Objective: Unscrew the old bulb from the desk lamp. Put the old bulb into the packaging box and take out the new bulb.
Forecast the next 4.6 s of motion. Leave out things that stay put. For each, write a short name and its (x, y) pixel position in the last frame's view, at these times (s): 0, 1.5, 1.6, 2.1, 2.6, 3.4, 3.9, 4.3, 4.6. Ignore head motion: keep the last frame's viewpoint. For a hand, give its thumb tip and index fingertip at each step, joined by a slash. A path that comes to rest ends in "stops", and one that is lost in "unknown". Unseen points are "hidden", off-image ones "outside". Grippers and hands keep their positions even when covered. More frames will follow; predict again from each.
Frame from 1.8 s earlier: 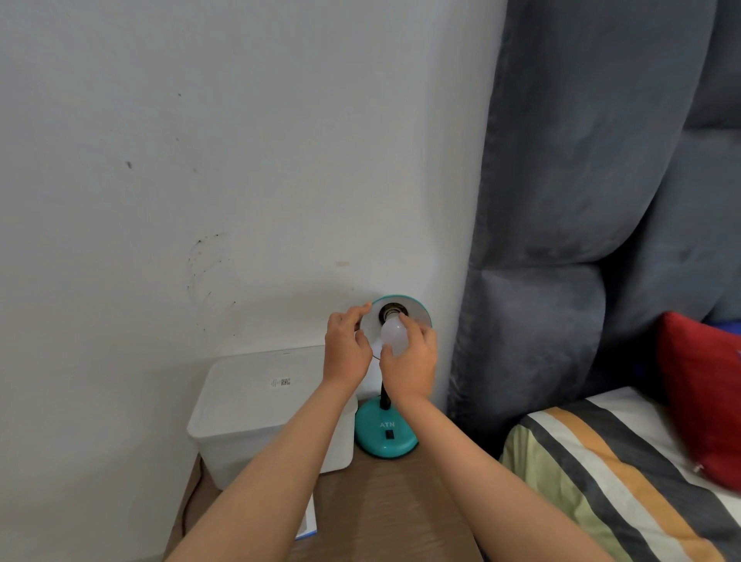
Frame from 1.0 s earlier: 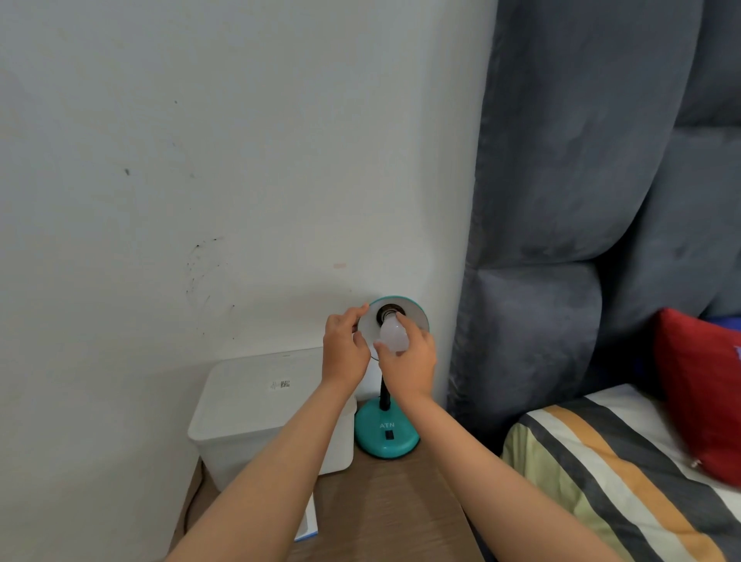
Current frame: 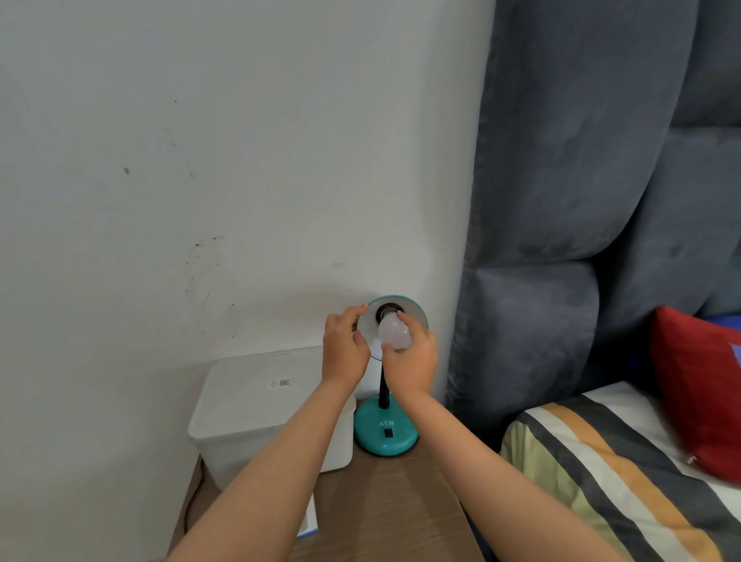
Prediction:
white light bulb: (395, 329) (398, 374) (382, 405) (357, 483) (347, 495) hidden hidden hidden (341, 508)
blue and white bulb carton: (309, 519) (309, 519) (309, 519) (287, 501) (284, 498) (285, 505) stops
left hand: (353, 331)/(366, 304) (347, 373)/(343, 341) (332, 406)/(329, 376) (287, 493)/(276, 476) (283, 497)/(270, 477) (285, 500)/(270, 464) (287, 511)/(265, 446) (284, 526)/(265, 451) (285, 521)/(263, 449)
right hand: (388, 342)/(402, 314) (381, 396)/(409, 367) (364, 430)/(395, 402) (337, 503)/(364, 486) (329, 506)/(362, 484) (294, 504)/(305, 452) (296, 489)/(306, 451) (268, 505)/(290, 462) (278, 484)/(301, 451)

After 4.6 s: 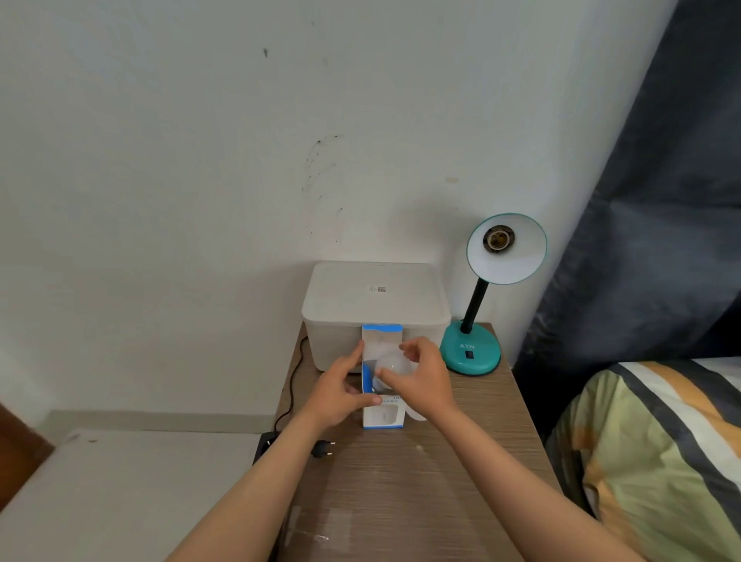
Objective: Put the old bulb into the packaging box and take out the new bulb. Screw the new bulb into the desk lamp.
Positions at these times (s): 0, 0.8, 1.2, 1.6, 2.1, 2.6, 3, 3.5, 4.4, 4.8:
white light bulb: (393, 369) (420, 391) (413, 384) (430, 410) (449, 354) (530, 263) (515, 249) (509, 250) stops
blue and white bulb carton: (382, 393) (384, 393) (384, 393) (385, 394) (391, 397) (408, 386) stops
left hand: (382, 401)/(364, 341) (382, 397)/(361, 352) (384, 394)/(374, 360) (382, 393)/(370, 362) (398, 367)/(384, 330) (477, 250)/(479, 221) (470, 240)/(484, 218) (466, 242)/(482, 223) stops
right hand: (380, 370)/(399, 348) (389, 367)/(392, 356) (391, 381)/(394, 370) (392, 390)/(394, 377) (446, 362)/(448, 333) (510, 282)/(534, 245) (496, 265)/(515, 234) (490, 266)/(500, 239) (490, 260)/(505, 238) (486, 260)/(513, 242)

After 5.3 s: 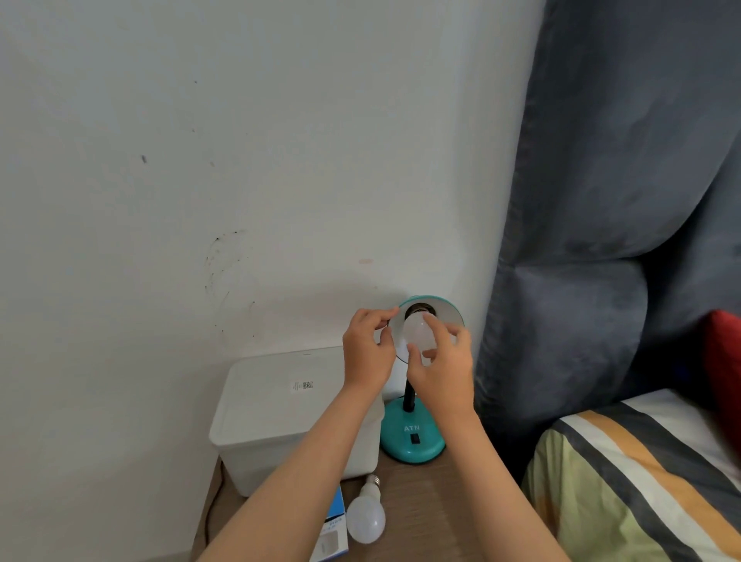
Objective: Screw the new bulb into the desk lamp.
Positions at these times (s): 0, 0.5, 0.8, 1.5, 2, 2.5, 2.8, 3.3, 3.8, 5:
right hand: (409, 346)/(423, 314) (414, 344)/(433, 319) (411, 346)/(434, 319) (414, 349)/(419, 318) (413, 347)/(426, 318) (416, 346)/(430, 322) (417, 350)/(424, 323) (415, 344)/(432, 324) (417, 346)/(428, 323) (412, 345)/(440, 330)

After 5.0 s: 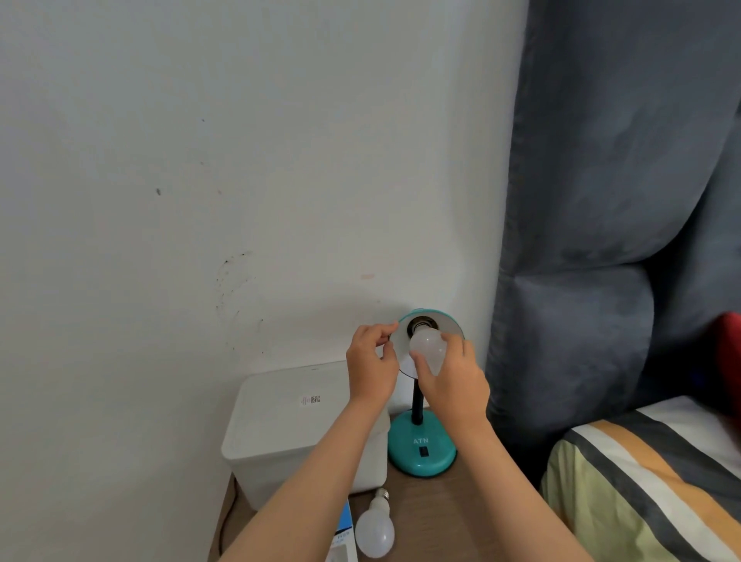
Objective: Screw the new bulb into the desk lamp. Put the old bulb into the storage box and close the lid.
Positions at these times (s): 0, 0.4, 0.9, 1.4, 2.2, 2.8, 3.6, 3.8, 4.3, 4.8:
white storage box lid: (304, 406) (304, 406) (304, 406) (304, 406) (304, 406) (304, 406) (307, 398) (309, 396) (305, 395) outside
left hand: (386, 344)/(397, 326) (386, 344)/(397, 325) (385, 344)/(398, 325) (385, 345)/(397, 326) (384, 344)/(395, 326) (316, 412)/(288, 386) (284, 424)/(244, 406) (283, 424)/(243, 404) (271, 442)/(218, 409) outside
right hand: (413, 358)/(441, 341) (417, 360)/(439, 340) (414, 367)/(427, 336) (415, 364)/(432, 339) (414, 363)/(437, 337) (362, 412)/(372, 388) (338, 401)/(365, 374) (338, 402)/(365, 373) (342, 417)/(376, 374) outside

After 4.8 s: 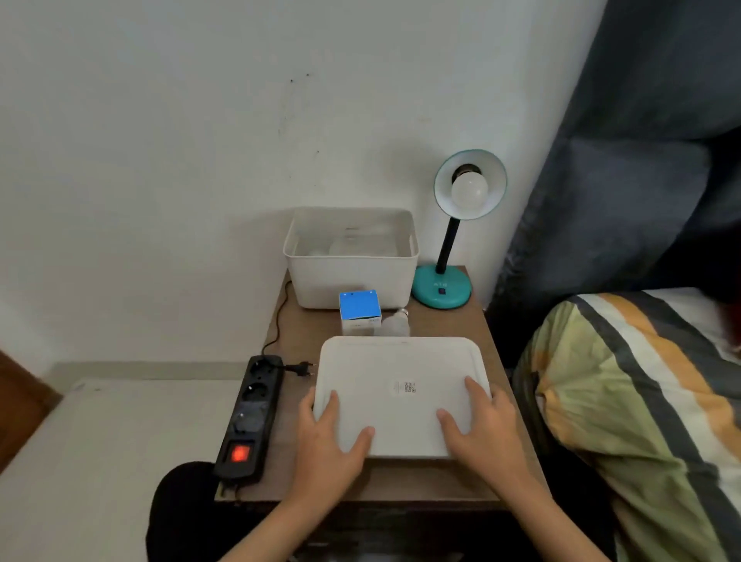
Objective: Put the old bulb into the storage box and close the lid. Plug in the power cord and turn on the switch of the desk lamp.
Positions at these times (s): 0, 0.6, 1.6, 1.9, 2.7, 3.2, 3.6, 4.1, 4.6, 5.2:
white light bulb: (396, 324) (396, 324) (382, 222) (369, 225) (372, 227) (372, 227) (372, 227) hidden hidden hidden
white storage box lid: (402, 394) (409, 426) (413, 428) (413, 428) (413, 428) (410, 427) (389, 323) (355, 235) (354, 238) (351, 225)
left hand: (369, 422)/(332, 383) (367, 416)/(338, 382) (327, 251)/(284, 240) (327, 251)/(283, 241) (339, 296)/(305, 279) (369, 439)/(339, 408) (339, 341)/(320, 318) (319, 235)/(303, 233) (320, 237)/(305, 224) (300, 272)/(286, 256)
right hand: (440, 408)/(472, 374) (427, 408)/(447, 381) (376, 232)/(389, 208) (372, 231)/(378, 215) (415, 318)/(428, 294) (440, 433)/(466, 406) (425, 333)/(449, 307) (381, 232)/(400, 229) (376, 239)/(391, 220) (351, 256)/(352, 244)

